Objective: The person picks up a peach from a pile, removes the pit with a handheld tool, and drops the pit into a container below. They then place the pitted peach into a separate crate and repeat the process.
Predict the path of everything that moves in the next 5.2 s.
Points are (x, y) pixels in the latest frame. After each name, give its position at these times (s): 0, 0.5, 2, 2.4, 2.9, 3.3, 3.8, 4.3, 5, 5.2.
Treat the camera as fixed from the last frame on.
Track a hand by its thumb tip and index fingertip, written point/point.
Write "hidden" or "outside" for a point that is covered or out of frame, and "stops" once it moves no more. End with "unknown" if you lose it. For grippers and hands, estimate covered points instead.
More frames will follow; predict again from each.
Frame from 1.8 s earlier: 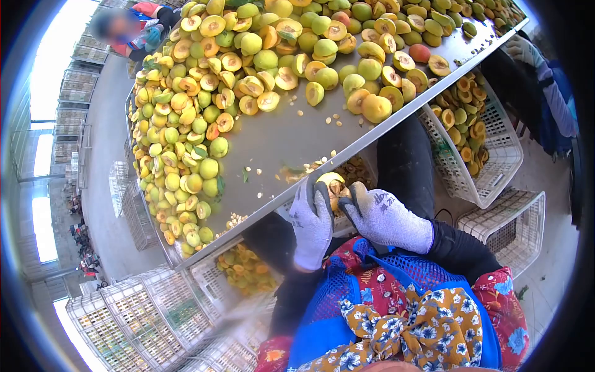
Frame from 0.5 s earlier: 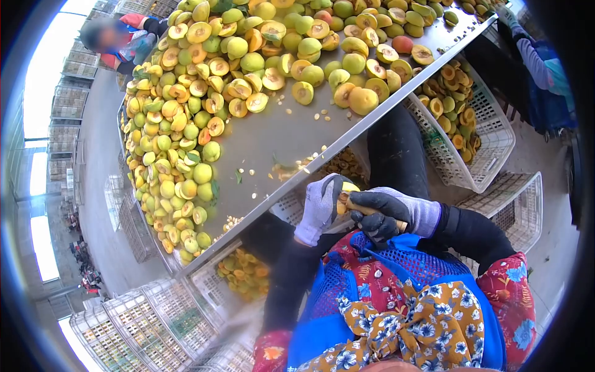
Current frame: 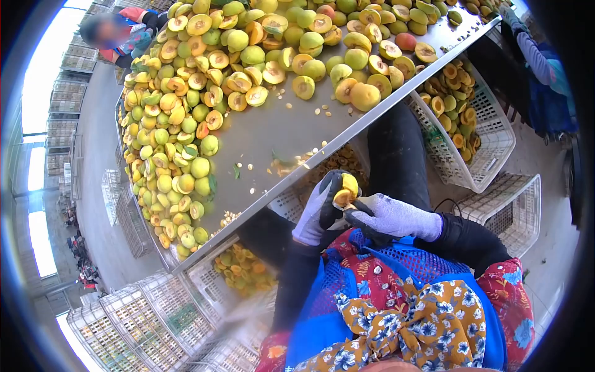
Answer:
wooden-handled pitting tool: (353, 206) (348, 189) (341, 207) (332, 204) (345, 195) (352, 177) (322, 188) (327, 209) (336, 207) (333, 205)
peach half: (346, 190) (319, 192) (311, 182) (279, 176) hidden hidden hidden hidden hidden hidden
peach half: (257, 96) (257, 96) (257, 96) (257, 96) (257, 96) (276, 109) (304, 186) (312, 196) (323, 191) (321, 190)
left hand: (347, 186)/(348, 175) (317, 185)/(316, 179) (302, 172)/(303, 164) (267, 174)/(271, 170) (216, 174)/(205, 170) (273, 109)/(260, 101) (277, 174)/(303, 167) (303, 189)/(304, 182) (308, 175)/(322, 180) (300, 175)/(320, 181)
right hand: (349, 216)/(358, 221) (348, 205)/(360, 192) (327, 201)/(337, 220) (326, 197)/(333, 218) (337, 185)/(345, 206) (348, 183)/(355, 192) (326, 202)/(335, 189) (322, 217)/(328, 227) (327, 206)/(336, 221) (327, 207)/(334, 214)

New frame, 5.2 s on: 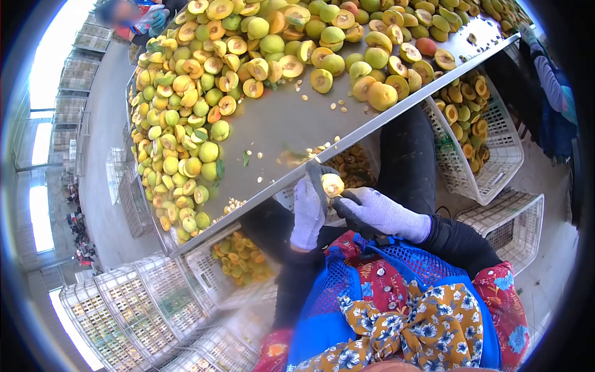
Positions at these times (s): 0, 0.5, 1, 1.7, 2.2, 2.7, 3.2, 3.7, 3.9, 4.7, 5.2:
wooden-handled pitting tool: (342, 201) (355, 205) (355, 204) (419, 48) (351, 39) (299, 3) (283, 81) (387, 89) (390, 110) (316, 201) (331, 212)
large orange peach half: hidden hidden hidden hidden hidden hidden hidden hidden (268, 70) (301, 193) (297, 186)
bunch of peach halves: hidden hidden (275, 53) (275, 53) (275, 53) (276, 66) (291, 131) (294, 127) stops
left hand: (312, 167)/(331, 176) (318, 176)/(336, 174) (309, 170)/(337, 173) (200, 268)/(193, 271) (206, 46)/(190, 41) (244, 54)/(232, 44) (256, 133)/(253, 121) (285, 55)/(287, 42) (273, 73)/(258, 56) (279, 184)/(291, 176) (292, 191)/(288, 174)
right hand: (336, 202)/(343, 210) (350, 189)/(354, 213) (352, 189)/(355, 212) (411, 51)/(415, 44) (351, 48)/(345, 33) (292, 11)/(293, 0) (293, 89)/(275, 81) (390, 100)/(375, 71) (387, 132)/(379, 97) (318, 218)/(327, 203) (338, 203)/(334, 229)

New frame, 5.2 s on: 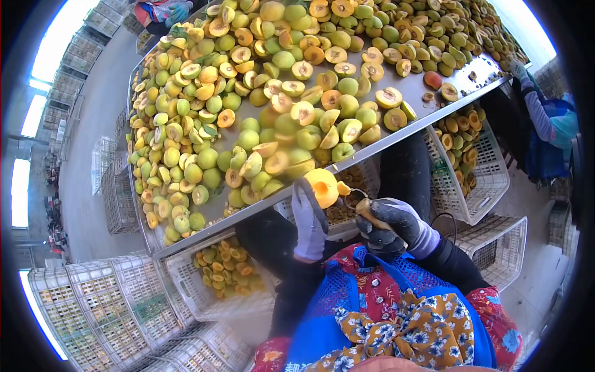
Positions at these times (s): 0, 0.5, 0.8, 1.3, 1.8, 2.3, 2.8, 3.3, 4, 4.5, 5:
wooden-handled pitting tool: (364, 208) (347, 198) (345, 201) (344, 212) (336, 225) (337, 237) (338, 250) (339, 266) (353, 211) (349, 206) (338, 203)
large orange peach half: (321, 188) (325, 193) (328, 196) (333, 195) (322, 204) (320, 275) (324, 303) (307, 225) (197, 195) (203, 211) (203, 211)
peach half: hidden hidden hidden hidden hidden hidden hidden (247, 165) (247, 165) (264, 159) (322, 195)
left hand: (317, 191)/(310, 177) (313, 187)/(315, 174) (317, 191)/(315, 180) (310, 192)/(329, 175) (281, 199)/(314, 177) (264, 249)/(334, 220) (265, 262)/(330, 233) (249, 229)/(292, 197) (204, 194)/(195, 193) (273, 159)/(257, 151) (322, 191)/(314, 181)
right hand: (372, 200)/(365, 225) (353, 211)/(362, 202) (347, 216)/(356, 209) (345, 208)/(345, 229) (345, 244)/(340, 231) (354, 289)/(353, 271) (364, 306)/(356, 287) (351, 281)/(344, 258) (360, 228)/(361, 212) (356, 222)/(359, 208) (343, 220)/(352, 206)

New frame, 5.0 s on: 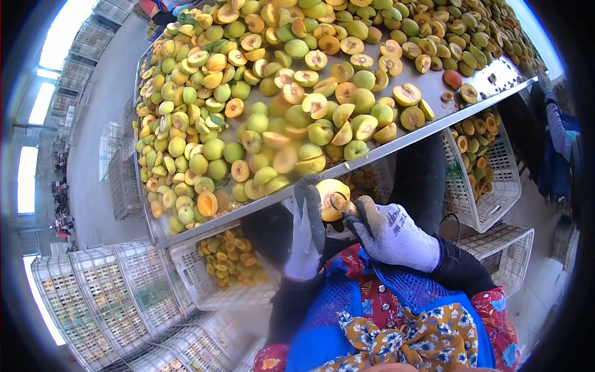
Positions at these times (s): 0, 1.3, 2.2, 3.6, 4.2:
wooden-handled pitting tool: (348, 207) (361, 211) (369, 217) (361, 216) (346, 209)
peach half: (332, 199) (343, 196) (358, 202) hidden hidden
peach half: (277, 185) (277, 185) (277, 185) (266, 178) (325, 200)
left hand: (332, 194)/(324, 183) (333, 197)/(344, 185) (348, 193)/(355, 188) (264, 182)/(248, 171) (306, 189)/(327, 184)
right hand: (352, 226)/(363, 212) (361, 228)/(371, 218) (368, 218)/(365, 238) (364, 204)/(359, 223) (350, 229)/(357, 212)

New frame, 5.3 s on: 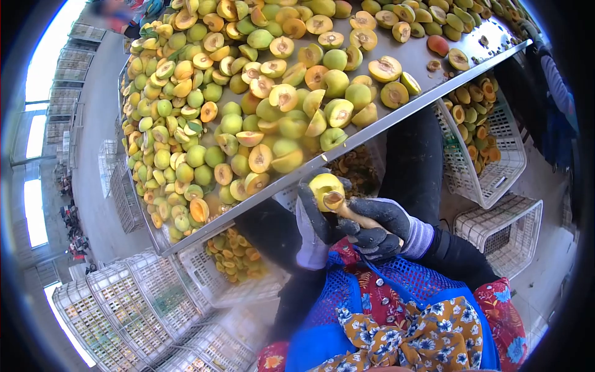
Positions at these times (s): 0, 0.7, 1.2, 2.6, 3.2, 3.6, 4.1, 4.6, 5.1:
wooden-handled pitting tool: (353, 216) (355, 211) (323, 213) (356, 217) (355, 211) (353, 209) (363, 230) (370, 230) (373, 230)
peach half: (257, 182) (255, 178) (292, 199) (330, 195) (344, 198) (338, 199) (337, 196) (347, 196) (356, 199)
left hand: (299, 190)/(319, 177) (253, 178)/(242, 171) (278, 194)/(288, 186) (321, 204)/(322, 189) (327, 185)/(340, 181) (321, 188)/(332, 178) (328, 200)/(328, 181) (337, 188)/(346, 185) (346, 185)/(358, 190)
right hand: (354, 199)/(353, 226) (352, 201)/(337, 197) (331, 230)/(337, 214) (354, 199)/(349, 224) (352, 223)/(352, 225) (354, 223)/(362, 213) (351, 221)/(345, 229) (358, 208)/(355, 230) (362, 208)/(362, 228)

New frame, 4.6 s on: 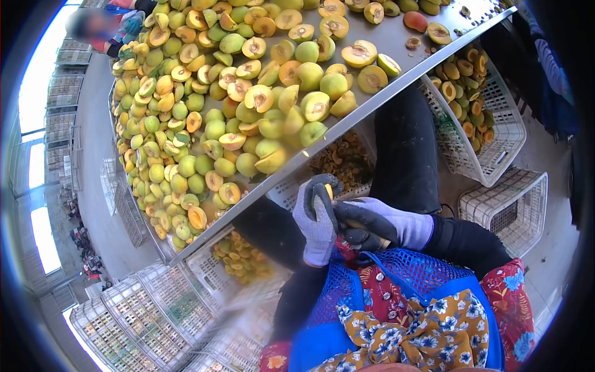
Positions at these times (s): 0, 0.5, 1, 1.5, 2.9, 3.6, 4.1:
wooden-handled pitting tool: (355, 224) (360, 223) (356, 220) (347, 209) (351, 190) (344, 170) (333, 165)
peach half: (328, 192) (340, 193) (342, 192) (339, 198) hidden hidden hidden
peach half: (271, 161) (271, 161) (271, 161) (271, 161) (263, 156) (285, 193) (284, 193)
left hand: (318, 184)/(327, 179) (329, 180)/(343, 183) (337, 181)/(349, 182) (321, 176)/(343, 186) (273, 158)/(248, 152) (295, 206)/(272, 177) (295, 196)/(274, 179)
right hand: (341, 202)/(339, 225) (347, 202)/(349, 223) (343, 206)/(349, 225) (343, 223)/(353, 217) (350, 187)/(347, 199) (343, 165)/(346, 182) (339, 172)/(344, 185)

